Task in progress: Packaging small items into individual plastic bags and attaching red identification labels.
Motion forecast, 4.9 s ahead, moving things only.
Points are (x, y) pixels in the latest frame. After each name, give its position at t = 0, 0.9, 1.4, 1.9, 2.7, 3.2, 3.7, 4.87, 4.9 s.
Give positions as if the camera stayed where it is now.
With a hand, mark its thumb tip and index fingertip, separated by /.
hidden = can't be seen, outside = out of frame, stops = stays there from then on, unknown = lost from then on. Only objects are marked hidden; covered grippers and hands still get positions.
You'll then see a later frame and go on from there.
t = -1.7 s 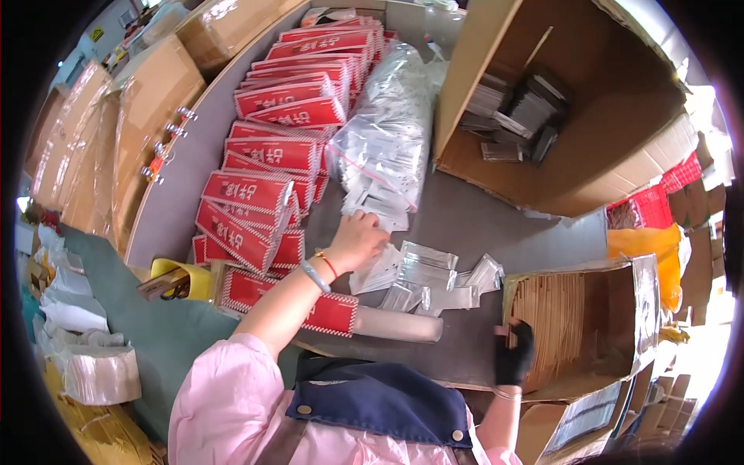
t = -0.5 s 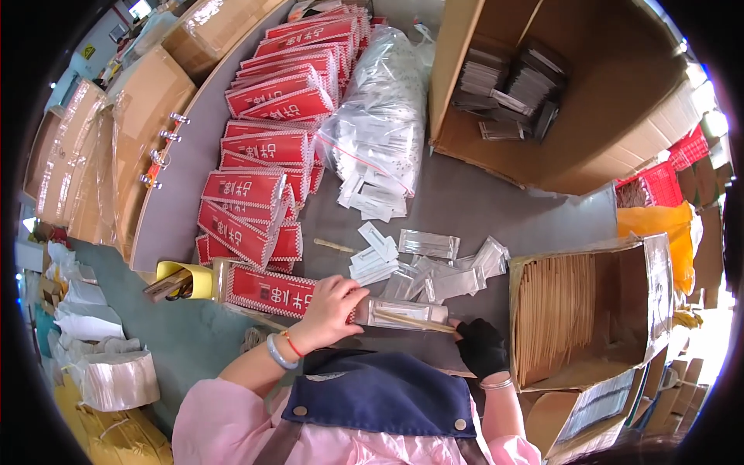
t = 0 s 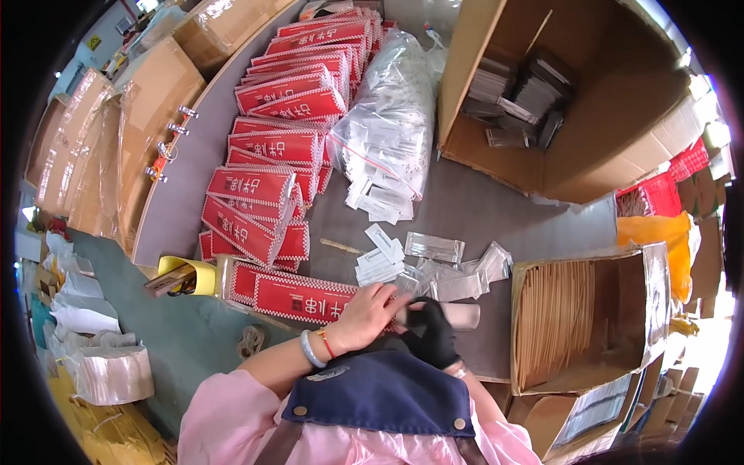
flat metal insertion guide: (439, 314) (422, 325) (418, 319) (418, 319) (418, 319) (425, 320) (434, 322) (404, 318) (404, 318)
red printed sleeve: (305, 300) (246, 191) (246, 191) (246, 191) (246, 191) (246, 191) hidden hidden hidden
red printed sleeve: hidden (293, 294) (293, 294) (293, 294) (301, 299) (289, 282) (248, 188) stops
clear plastic packet: hidden hidden (435, 275) (439, 282) (416, 317) hidden hidden hidden hidden
left hand: (394, 324)/(405, 302) (366, 314)/(343, 267) (376, 249)/(381, 239) (445, 293)/(447, 279) (380, 334)/(390, 300) (369, 316)/(372, 313) (369, 314)/(347, 268) (420, 249)/(419, 234) (421, 251)/(418, 237)
right hand: (397, 329)/(409, 306) (407, 341)/(420, 310) (514, 328)/(527, 319) (542, 348)/(546, 344) (448, 318)/(450, 314) (416, 338)/(430, 308) (419, 341)/(437, 311) (533, 346)/(536, 345) (535, 347)/(538, 345)

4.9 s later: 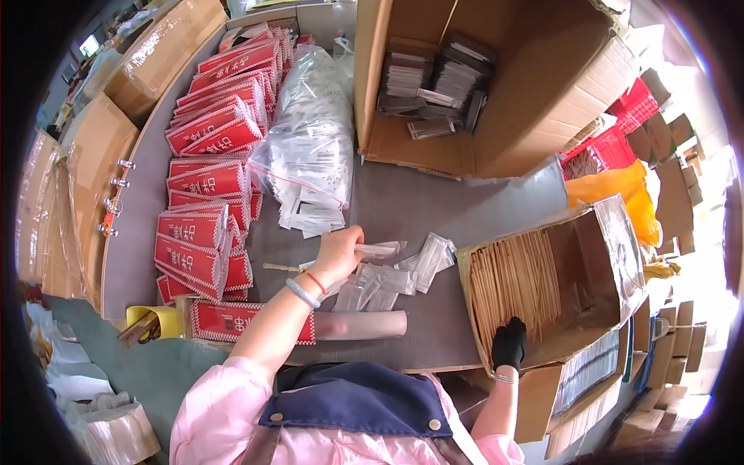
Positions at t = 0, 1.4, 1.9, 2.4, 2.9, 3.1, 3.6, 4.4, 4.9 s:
flat metal insertion guide: (362, 325) (383, 312) (382, 323) (328, 325) (358, 326) (358, 326) (358, 326) (358, 326) (373, 310)
red printed sleeve: (244, 323) (233, 287) (187, 233) stops
red printed sleeve: hidden hidden (247, 321) (247, 321) (249, 322) (249, 322) (249, 322) (258, 324) (227, 273)
clear plastic packet: hidden hidden hidden hidden hidden (366, 286) (366, 325) (360, 321) hidden
small white sachet: hidden (330, 285) (330, 285) (330, 285) (347, 276) (355, 286) (364, 324) hidden hidden
left hand: (364, 257)/(358, 244) (313, 309)/(309, 307) (316, 325)/(286, 286) (324, 308)/(310, 280) (342, 283)/(335, 282) (356, 299)/(342, 285) (353, 332)/(356, 315) (340, 340)/(340, 308) (295, 303)/(293, 300)
right hand: (505, 325)/(508, 323) (383, 336)/(394, 303) (380, 342)/(388, 311) (342, 342)/(344, 306) (508, 322)/(516, 321) (503, 319)/(508, 317) (504, 322)/(509, 317) (387, 321)/(387, 313) (384, 334)/(394, 306)

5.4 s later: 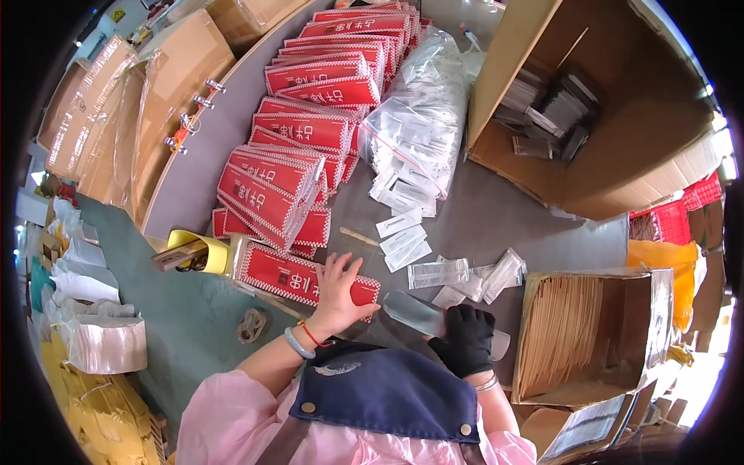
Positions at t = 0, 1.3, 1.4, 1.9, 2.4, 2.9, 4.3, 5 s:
flat metal insertion guide: (442, 322) (424, 316) (424, 316) (424, 316) (435, 307) (472, 289) (418, 317) (418, 317)
red printed sleeve: (305, 280) (305, 280) (305, 280) (316, 285) (319, 289) (286, 159) (286, 141) (286, 141)
clear plastic packet: (438, 273) (441, 292) (417, 316) (413, 309) hidden hidden hidden hidden
left hand: (375, 308)/(358, 262) (418, 301)/(416, 288) (398, 316)/(401, 303) (381, 328)/(394, 298) (396, 313)/(407, 288) (348, 220)/(352, 209) (400, 245)/(397, 243) (439, 291)/(441, 279)
right hand: (428, 340)/(448, 312) (551, 364)/(557, 361) (553, 360)/(558, 357) (443, 326)/(441, 315) (405, 320)/(424, 288) (460, 317)/(492, 292) (538, 357)/(548, 355) (539, 348)/(537, 350)

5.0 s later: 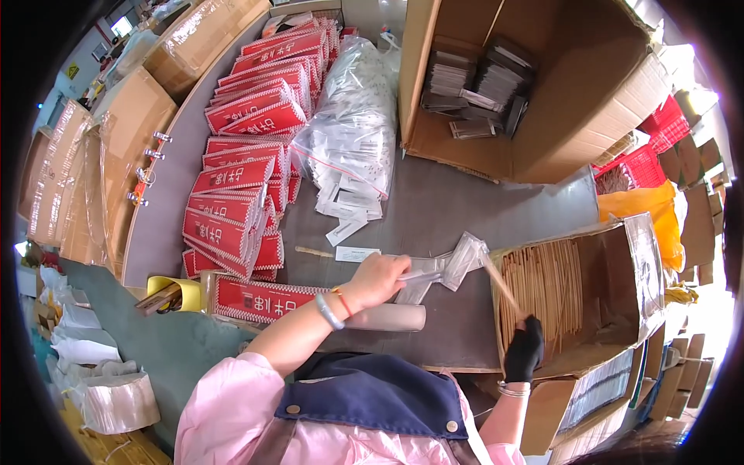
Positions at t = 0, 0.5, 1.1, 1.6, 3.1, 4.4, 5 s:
flat metal insertion guide: (385, 317) (385, 317) (394, 317) (406, 313) (384, 312) (384, 312) (411, 302)
red printed sleeve: (272, 302) (272, 303) (284, 307) (224, 187) (224, 187) (224, 187) hidden
red printed sleeve: hidden hidden hidden (270, 303) (270, 303) (299, 306) (220, 206)
pair of wooden chopsticks: (505, 288) (384, 318) hidden hidden hidden hidden hidden
clear plastic packet: (418, 276) (382, 316) hidden hidden hidden hidden hidden
small white sachet: (357, 255) (357, 255) (357, 255) (357, 255) (396, 265) hidden hidden
left hand: (402, 288)/(402, 276) (348, 332)/(352, 299) (365, 325)/(364, 323) (345, 313)/(318, 272) (401, 273)/(403, 259) (371, 316)/(382, 296) (280, 238)/(279, 226)
right hand: (521, 323)/(519, 326) (426, 329)/(426, 320) (387, 335)/(400, 300) (405, 332)/(419, 301) (529, 335)/(532, 331) (393, 323)/(406, 312) (418, 323)/(436, 294)

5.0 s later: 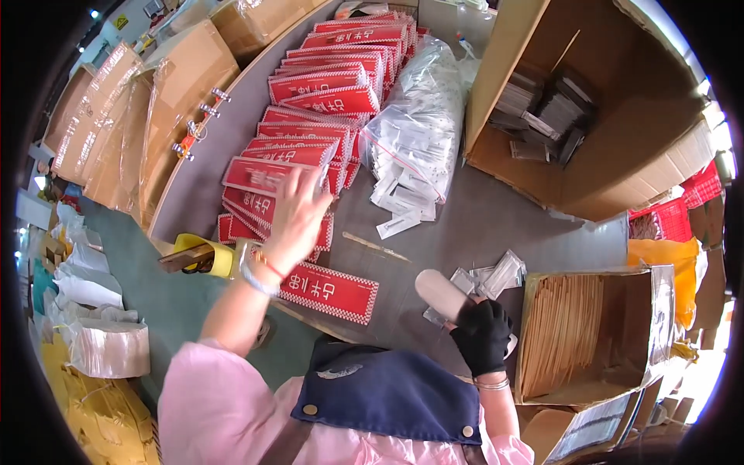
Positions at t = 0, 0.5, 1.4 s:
flat metal insertion guide: (460, 308) (436, 325) (426, 308)
left hand: (331, 221)/(333, 208) (378, 313)/(359, 266) (403, 237)/(402, 229)
right hand: (449, 329)/(471, 304) (422, 344)/(439, 315) (464, 283)/(471, 267)

